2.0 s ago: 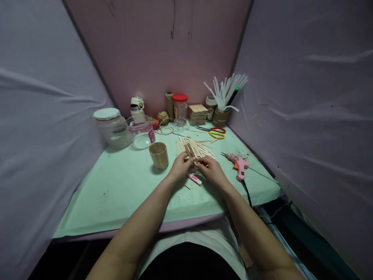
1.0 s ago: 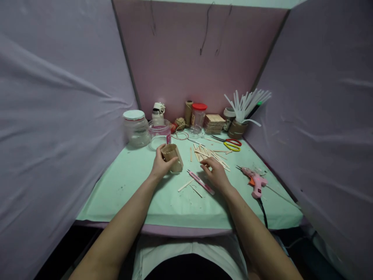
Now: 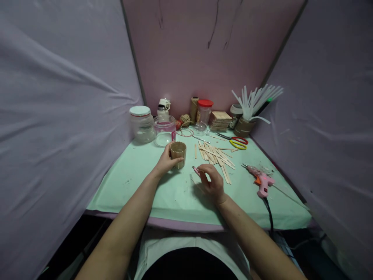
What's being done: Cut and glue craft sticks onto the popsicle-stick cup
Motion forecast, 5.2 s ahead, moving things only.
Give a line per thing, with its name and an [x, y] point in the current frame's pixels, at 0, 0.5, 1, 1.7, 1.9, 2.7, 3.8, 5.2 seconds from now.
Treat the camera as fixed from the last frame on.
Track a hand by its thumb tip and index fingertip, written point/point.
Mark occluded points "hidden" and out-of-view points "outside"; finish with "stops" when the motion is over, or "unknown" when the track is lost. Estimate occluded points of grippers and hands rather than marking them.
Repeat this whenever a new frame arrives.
popsicle-stick cup: [178, 155] [177, 155] [177, 155] [181, 161] [181, 161] [184, 163] [181, 163] [182, 159]
thin cut craft stick: [195, 171] [194, 162] [193, 162] [184, 162] [187, 160] [186, 159] [185, 159] hidden
left hand: [184, 159]/[176, 141] [183, 158]/[176, 142] [182, 156]/[174, 141] [180, 153]/[180, 149] [180, 153]/[180, 150] [184, 156]/[182, 153] [184, 158]/[180, 152] [187, 159]/[185, 153]
right hand: [201, 173]/[197, 170] [205, 171]/[200, 167] [205, 171]/[199, 166] [194, 180]/[187, 174] [195, 179]/[190, 172] [191, 179]/[185, 172] [190, 178]/[185, 173] [192, 174]/[191, 165]

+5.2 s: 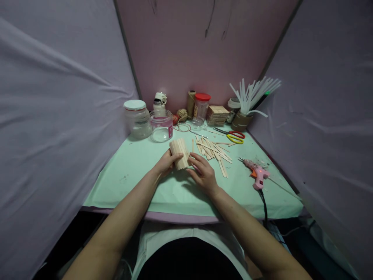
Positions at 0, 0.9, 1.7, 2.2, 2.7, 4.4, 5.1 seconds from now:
right hand: [189, 169]/[188, 159] [189, 171]/[181, 165] [189, 170]/[183, 166] [187, 171]/[182, 169] [184, 172]/[182, 169] [182, 167]/[182, 153] [182, 169]/[186, 152]

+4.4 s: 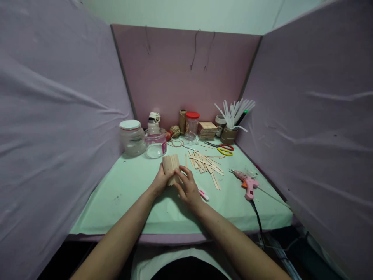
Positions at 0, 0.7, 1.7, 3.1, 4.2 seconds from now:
left hand: [176, 169]/[171, 161] [177, 170]/[173, 162] [178, 175]/[177, 160] [180, 177]/[179, 163] [180, 178]/[176, 159]
right hand: [177, 183]/[175, 169] [176, 184]/[180, 168] [178, 182]/[183, 165] stops

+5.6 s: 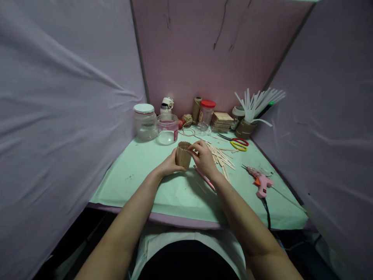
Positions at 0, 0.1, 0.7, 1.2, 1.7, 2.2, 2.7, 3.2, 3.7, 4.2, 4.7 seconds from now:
thin cut craft stick: [190, 153] [189, 154] [186, 158] [186, 159] [184, 162] [204, 178] [210, 194] [208, 193] [208, 194] [211, 199] [212, 201]
pink hot glue gun: [262, 181] [262, 181] [262, 181] [262, 181] [262, 181] [262, 181] [262, 181] [262, 179] [267, 180] [248, 196] [242, 199]
left hand: [187, 170]/[184, 147] [186, 170]/[184, 148] [183, 170]/[183, 152] [184, 170]/[183, 151] [184, 171]/[183, 152] [185, 173]/[183, 171] [210, 200]/[210, 203] [208, 200]/[209, 201] [210, 201]/[209, 203] [214, 206]/[211, 208] [215, 208]/[213, 211]
right hand: [189, 150]/[187, 151] [188, 151]/[186, 152] [187, 154]/[184, 156] [188, 155]/[185, 157] [189, 157]/[187, 158] [214, 184]/[210, 184] [215, 218]/[212, 214] [261, 182]/[267, 193] [265, 193]/[264, 190] [242, 205]/[238, 204] [238, 206]/[232, 203]

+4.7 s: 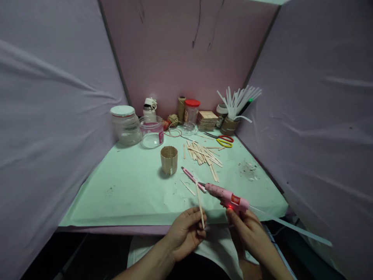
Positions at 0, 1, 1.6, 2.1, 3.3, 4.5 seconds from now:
thin cut craft stick: [200, 205] [200, 205] [198, 201] [196, 200] [190, 192] [190, 193]
pink hot glue gun: [229, 199] [230, 200] [231, 204] [230, 207] [249, 179] [253, 179]
left hand: [203, 213]/[202, 215] [204, 213]/[203, 215] [202, 211]/[201, 212] [200, 209]/[199, 209] [196, 203]/[194, 204] [189, 198]/[192, 198]
right hand: [226, 207]/[220, 204] [227, 209]/[220, 204] [227, 213]/[223, 211] [226, 217]/[226, 223] [249, 186]/[247, 183] [203, 205]/[197, 206]

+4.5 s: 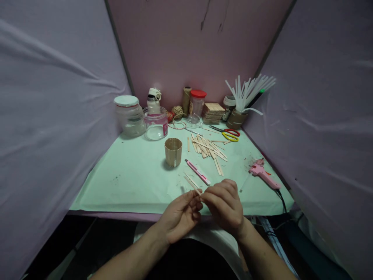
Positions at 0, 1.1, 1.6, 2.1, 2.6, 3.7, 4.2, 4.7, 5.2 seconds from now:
thin cut craft stick: [194, 185] [180, 153] [178, 155] [174, 157] stops
left hand: [193, 190]/[196, 190] [172, 155]/[176, 145] [172, 161]/[176, 145] [172, 161]/[175, 143] [172, 161]/[175, 143] [175, 163]/[175, 145] stops
right hand: [208, 197]/[202, 198] [185, 141]/[187, 145] [180, 149]/[182, 153] [176, 153]/[178, 156] [175, 154]/[177, 156] [179, 151]/[173, 153] [175, 149]/[173, 151] stops

